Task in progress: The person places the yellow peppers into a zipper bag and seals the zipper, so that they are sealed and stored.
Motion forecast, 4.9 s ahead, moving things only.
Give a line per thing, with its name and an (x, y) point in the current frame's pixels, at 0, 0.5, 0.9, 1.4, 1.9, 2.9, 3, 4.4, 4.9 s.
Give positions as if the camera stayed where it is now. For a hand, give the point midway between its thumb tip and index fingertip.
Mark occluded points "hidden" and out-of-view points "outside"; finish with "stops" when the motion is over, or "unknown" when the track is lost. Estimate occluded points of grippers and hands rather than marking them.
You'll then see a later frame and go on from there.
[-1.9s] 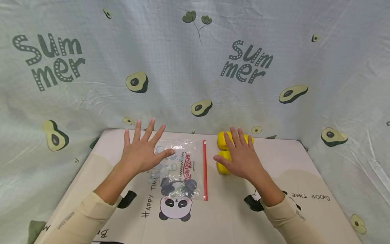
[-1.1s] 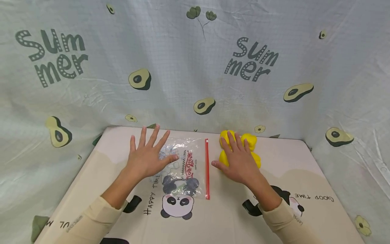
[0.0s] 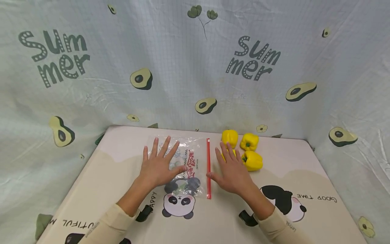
left hand: (179, 155) (184, 161) (189, 164) (190, 166) unknown

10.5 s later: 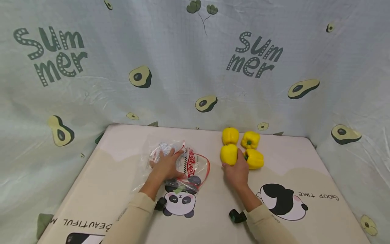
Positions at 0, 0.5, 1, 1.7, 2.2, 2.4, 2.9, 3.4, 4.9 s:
yellow bell pepper: (229, 155) (228, 155) (227, 156) (220, 158) (218, 158) (218, 159) (216, 160) (209, 163) (196, 162)
right hand: (228, 156) (228, 156) (227, 157) (220, 157) (219, 159) (218, 159) (216, 160) (209, 163) (195, 162)

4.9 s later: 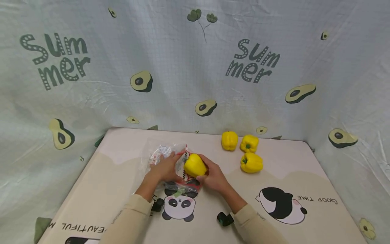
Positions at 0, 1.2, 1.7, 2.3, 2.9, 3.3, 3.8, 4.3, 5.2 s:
yellow bell pepper: (196, 165) (187, 162) (187, 161) (186, 159) (185, 157) (184, 156) (182, 154) (182, 154) (178, 151)
right hand: (194, 166) (187, 163) (190, 163) (190, 159) (189, 157) (187, 157) (186, 155) (186, 153) (182, 153)

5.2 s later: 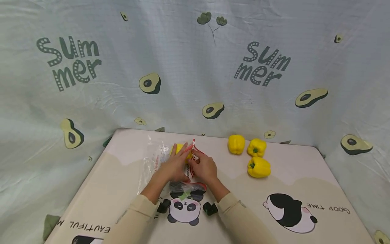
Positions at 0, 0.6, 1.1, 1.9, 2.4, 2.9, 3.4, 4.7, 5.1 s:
yellow bell pepper: (259, 167) (259, 167) (259, 167) (259, 167) (259, 167) (259, 167) (258, 168) (236, 166) (226, 165)
right hand: (188, 155) (198, 158) (215, 153) (246, 149) (264, 155) (259, 165) (257, 165) (237, 164) (226, 163)

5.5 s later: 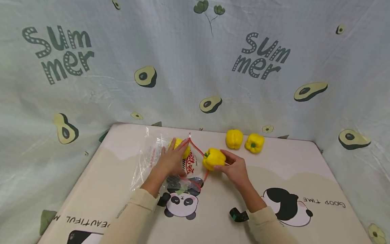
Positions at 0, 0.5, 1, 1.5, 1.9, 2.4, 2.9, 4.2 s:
yellow bell pepper: (214, 159) (208, 159) (202, 159) (198, 160) (195, 163) (197, 158) (196, 158) (192, 154)
right hand: (214, 157) (208, 156) (202, 157) (197, 160) (194, 161) (195, 157) (197, 158) (193, 155)

